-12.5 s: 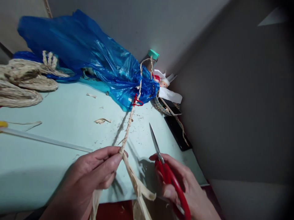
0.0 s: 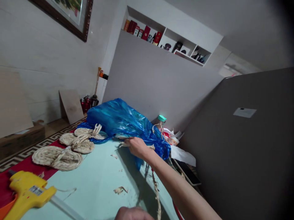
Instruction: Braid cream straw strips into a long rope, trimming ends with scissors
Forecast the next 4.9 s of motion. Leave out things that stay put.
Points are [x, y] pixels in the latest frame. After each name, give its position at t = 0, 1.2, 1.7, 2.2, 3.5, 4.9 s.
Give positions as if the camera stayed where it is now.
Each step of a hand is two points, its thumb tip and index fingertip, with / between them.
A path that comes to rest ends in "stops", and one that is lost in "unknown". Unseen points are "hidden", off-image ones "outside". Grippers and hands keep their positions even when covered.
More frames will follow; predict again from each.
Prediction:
braided cream straw rope: hidden hidden [151, 203] [150, 190] [142, 206] [136, 207]
wide cream straw husk: [122, 141] [126, 146] [173, 182] outside outside outside
right hand: [129, 147]/[126, 145] [125, 149]/[126, 143] [177, 149]/[164, 149] [177, 199]/[170, 188] [154, 203]/[153, 200] [149, 210]/[145, 207]

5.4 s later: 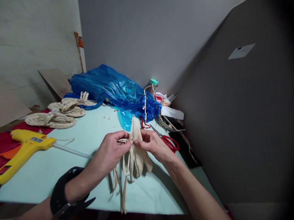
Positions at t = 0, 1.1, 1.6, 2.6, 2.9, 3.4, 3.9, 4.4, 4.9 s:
braided cream straw rope: [123, 141] [136, 135] [135, 137] [135, 144] [135, 144] [137, 146] [137, 147] [136, 147] [134, 147]
wide cream straw husk: [138, 150] [237, 129] [184, 141] stops
narrow cream straw strip: hidden [131, 155] [132, 173] [147, 178] [142, 167] [140, 167] [139, 166] [140, 170] hidden
left hand: [135, 143]/[134, 143] [135, 142]/[132, 144] [137, 157]/[132, 161] [138, 164]/[136, 161] [131, 159]/[135, 164] [135, 164]/[136, 163] [135, 166]/[137, 163] [136, 165]/[135, 165] [135, 167]/[134, 167]
right hand: [133, 142]/[130, 141] [227, 122]/[226, 126] [136, 155]/[134, 151] [151, 161]/[146, 168] [148, 170]/[143, 175] [137, 177]/[132, 171] [136, 175]/[131, 174] [138, 182]/[132, 176] [141, 176]/[132, 175]

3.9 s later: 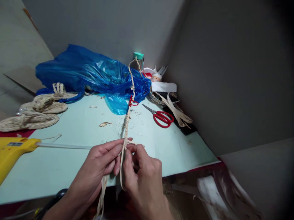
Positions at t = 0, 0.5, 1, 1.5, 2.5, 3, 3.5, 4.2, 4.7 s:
braided cream straw rope: [126, 127] [124, 127] [122, 128] [125, 135] [120, 132] [119, 130] [122, 135] [124, 132] [127, 133]
left hand: [127, 145]/[131, 142] [127, 144]/[128, 144] [126, 146]/[127, 146] [127, 149]/[131, 149] [123, 152]/[127, 144] [117, 151]/[124, 144] [118, 156]/[120, 160] [120, 158]/[123, 163] [123, 170]/[129, 165]
right hand: [129, 153]/[124, 153] [130, 159]/[124, 155] [134, 152]/[126, 154] [133, 177]/[122, 163] [124, 159]/[121, 142] [121, 157]/[117, 146] [123, 155]/[121, 163] [124, 153]/[123, 167] [128, 151]/[121, 158]

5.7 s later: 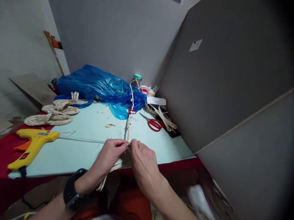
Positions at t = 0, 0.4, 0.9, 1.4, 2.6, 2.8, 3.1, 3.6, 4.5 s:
left hand: [131, 144]/[127, 153] [130, 142]/[132, 147] [128, 144]/[129, 144] [126, 146]/[126, 143] [123, 149]/[122, 155] [127, 158]/[131, 155] [125, 153]/[127, 153] [133, 144]/[135, 147] [132, 146]/[134, 153]
right hand: [139, 154]/[131, 151] [130, 162]/[123, 155] [126, 142]/[121, 143] [127, 144]/[126, 154] [126, 144]/[124, 154] [127, 144]/[120, 146] [129, 143]/[122, 147] [132, 146]/[123, 146] [136, 154]/[132, 155]

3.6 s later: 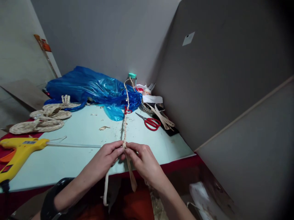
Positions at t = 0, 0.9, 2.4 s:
left hand: [127, 147]/[131, 149] [126, 149]/[129, 156] [127, 152]/[132, 151]
right hand: [127, 149]/[116, 150] [132, 157]/[127, 159] [125, 154]/[123, 153]

